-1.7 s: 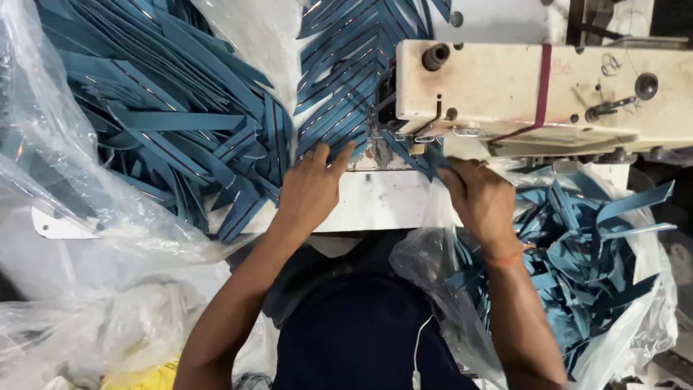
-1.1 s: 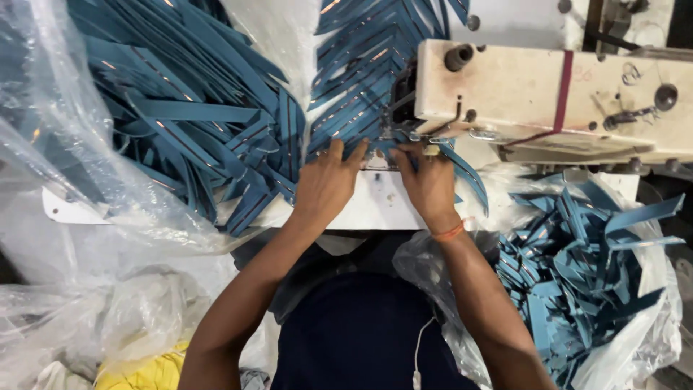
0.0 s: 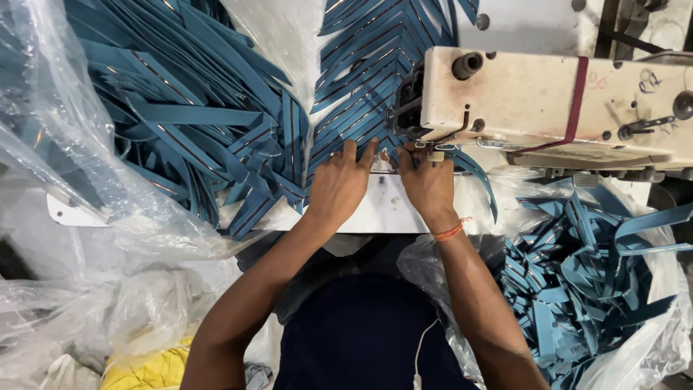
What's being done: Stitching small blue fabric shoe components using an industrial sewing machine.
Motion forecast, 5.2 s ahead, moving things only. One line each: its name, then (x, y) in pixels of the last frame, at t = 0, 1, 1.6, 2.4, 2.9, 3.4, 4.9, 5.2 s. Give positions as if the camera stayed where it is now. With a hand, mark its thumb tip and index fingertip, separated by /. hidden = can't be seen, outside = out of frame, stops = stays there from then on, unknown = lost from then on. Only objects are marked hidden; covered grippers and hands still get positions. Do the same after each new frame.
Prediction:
chain of stitched blue V-shaped strips: (374, 74) (376, 58) (370, 74) (370, 74) (368, 71) (365, 58) (372, 71) (372, 71)
blue fabric strip: (344, 158) (341, 143) (338, 160) hidden hidden hidden hidden hidden
blue fabric strip: hidden hidden (457, 182) (427, 159) (427, 159) (435, 151) hidden hidden
blue fabric strip: hidden hidden (266, 131) (340, 153) (341, 150) (337, 130) hidden hidden
left hand: (356, 166)/(371, 139) (359, 143)/(369, 116) (262, 126)/(250, 119) (364, 154)/(368, 139) (367, 143)/(366, 137) (365, 123)/(361, 121) (355, 172)/(368, 144) (357, 172)/(370, 139)
right hand: (402, 152)/(406, 151) (411, 141)/(422, 142) (451, 185)/(470, 155) (391, 151)/(396, 145) (393, 142)/(396, 140) (401, 136)/(405, 138) (400, 158)/(402, 151) (398, 151)/(402, 147)

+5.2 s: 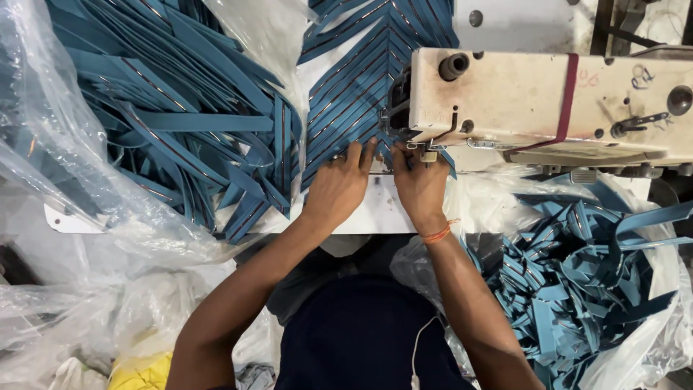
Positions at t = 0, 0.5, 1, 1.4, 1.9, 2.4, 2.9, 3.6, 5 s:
chain of stitched blue V-shaped strips: (368, 70) (368, 70) (367, 67) (368, 72) (368, 72) (368, 72) (368, 72) (370, 60) (371, 56)
blue fabric strip: (341, 160) (340, 152) (337, 142) (335, 153) hidden hidden hidden hidden hidden
blue fabric strip: (428, 156) (425, 153) (422, 150) (432, 174) (432, 174) hidden hidden hidden hidden
blue fabric strip: hidden hidden hidden (275, 135) (283, 129) (333, 164) (336, 164) (336, 154) hidden
blue fabric strip: hidden hidden hidden hidden (572, 207) (424, 157) (424, 153) (422, 154) hidden
left hand: (355, 171)/(368, 138) (355, 160)/(367, 128) (356, 144)/(364, 113) (292, 133)/(271, 126) (283, 134)/(280, 123) (364, 162)/(369, 143) (359, 164)/(370, 136) (362, 149)/(369, 123) (354, 174)/(367, 140)
right hand: (395, 150)/(399, 146) (394, 139)/(398, 143) (402, 135)/(406, 135) (545, 205)/(549, 199) (576, 222)/(591, 219) (393, 155)/(398, 148) (397, 146)/(400, 142) (398, 137)/(400, 135) (431, 178)/(435, 169)

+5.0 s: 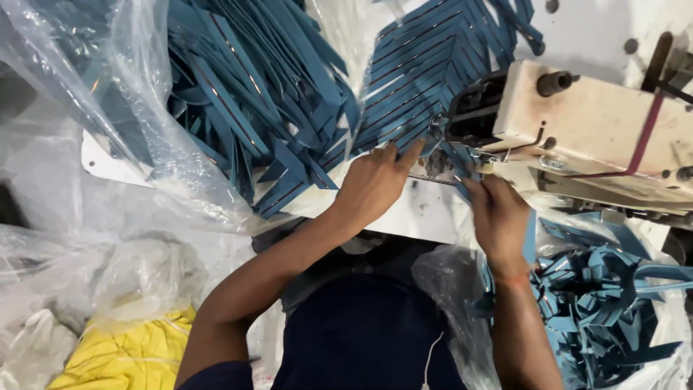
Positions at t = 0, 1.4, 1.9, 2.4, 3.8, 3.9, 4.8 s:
blue fabric strip: (471, 190) (465, 161) (459, 181) (459, 181) hidden hidden hidden
blue fabric strip: hidden (518, 231) (509, 222) (501, 215) (459, 169) (459, 169) (449, 181)
blue fabric strip: hidden hidden hidden (349, 120) (378, 154) stops
left hand: (395, 170)/(414, 139) (403, 152)/(417, 120) (375, 121)/(380, 108) (355, 122)/(385, 106) (414, 146)/(416, 132) (418, 144)/(417, 131) (332, 129)/(316, 109)
right hand: (471, 187)/(476, 179) (441, 144)/(445, 146) (493, 174)/(499, 171) (514, 223)/(517, 215) (443, 175)/(437, 150) (445, 173)/(439, 148) (554, 241)/(563, 230)

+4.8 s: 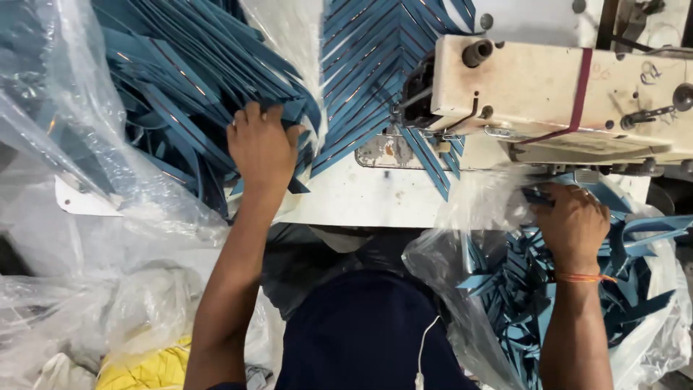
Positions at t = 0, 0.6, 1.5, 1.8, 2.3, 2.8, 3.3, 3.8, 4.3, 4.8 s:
chain of stitched blue V-shaped strips: (388, 63) (388, 63) (388, 63) (388, 63) (391, 50) (398, 54) stops
blue fabric strip: (271, 117) (306, 105) (354, 137) (356, 132) (355, 125) (358, 139) hidden hidden hidden hidden
blue fabric strip: (541, 197) (445, 174) (435, 144) (438, 141) (437, 142) (441, 164) hidden hidden hidden hidden
blue fabric strip: hidden hidden hidden hidden hidden hidden (347, 139) (360, 141) (360, 144) (349, 143)
blue fabric strip: hidden hidden hidden hidden hidden hidden hidden (568, 189) (502, 181) (442, 164)
left hand: (298, 129)/(278, 111) (318, 92)/(307, 84) (381, 137)/(375, 129) (379, 139)/(380, 124) (389, 122)/(384, 113) (323, 138)/(342, 117) (342, 141)/(352, 125) (360, 154)/(373, 124) (379, 155)/(381, 142) (380, 146)/(375, 142)
right hand: (537, 206)/(545, 194) (439, 177)/(438, 169) (411, 140)/(414, 141) (410, 135)/(410, 124) (410, 129)/(411, 121) (508, 165)/(512, 156) (574, 198)/(578, 200) (547, 199)/(553, 200) (460, 184)/(467, 168) (456, 178)/(460, 168)

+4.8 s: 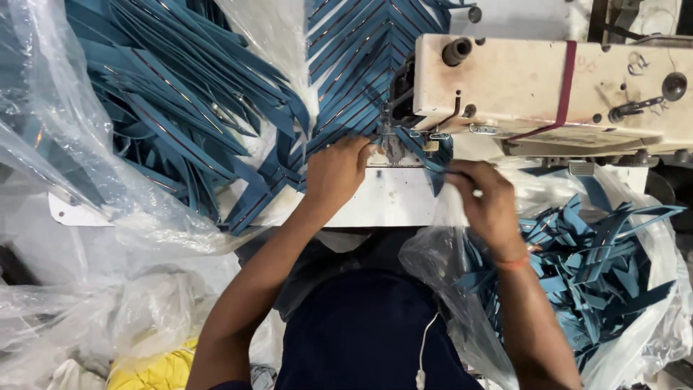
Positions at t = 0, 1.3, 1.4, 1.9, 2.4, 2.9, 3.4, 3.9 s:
chain of stitched blue V-shaped strips: (374, 60) (374, 60) (374, 60) (374, 55) (419, 14) stops
blue fabric strip: (433, 165) (421, 144) (421, 144) (421, 140) hidden hidden hidden hidden
bunch of blue fabric strips: (574, 265) (574, 265) (574, 265) (574, 265) (574, 265) (542, 276) (548, 245) (527, 252)
left hand: (372, 149)/(367, 145) (367, 148)/(373, 128) (368, 147)/(373, 127) (370, 135)/(373, 117) (392, 158)/(398, 143) (442, 256)/(471, 247) (443, 241)/(447, 238) (482, 259)/(493, 237)
right hand: (448, 178)/(451, 167) (396, 140)/(404, 140) (394, 141)/(402, 139) (396, 134)/(400, 123) (501, 192)/(521, 169) (513, 305)/(550, 249) (535, 262)/(573, 206) (515, 305)/(610, 256)

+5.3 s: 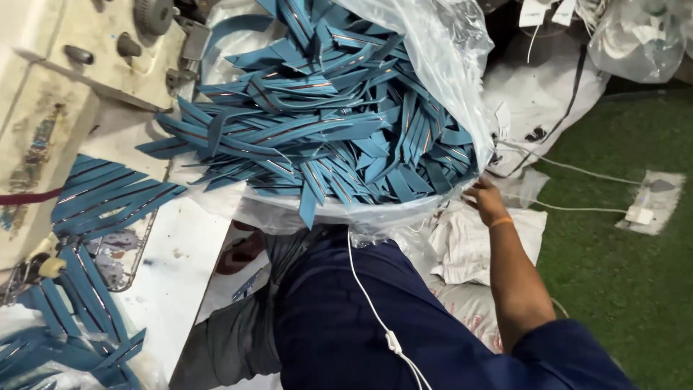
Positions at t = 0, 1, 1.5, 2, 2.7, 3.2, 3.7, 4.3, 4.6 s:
chain of stitched blue V-shaped strips: (97, 195) (97, 195) (97, 195) (97, 195) (97, 195) (97, 195) (97, 195) (22, 208) outside
blue fabric strip: hidden hidden hidden hidden outside (74, 360) (86, 344) (83, 333) (49, 348)
blue fabric strip: hidden hidden hidden hidden (118, 352) (95, 296) (88, 290) (81, 290) (82, 280)
right hand: (469, 186)/(469, 171) (472, 167)/(479, 152) unknown

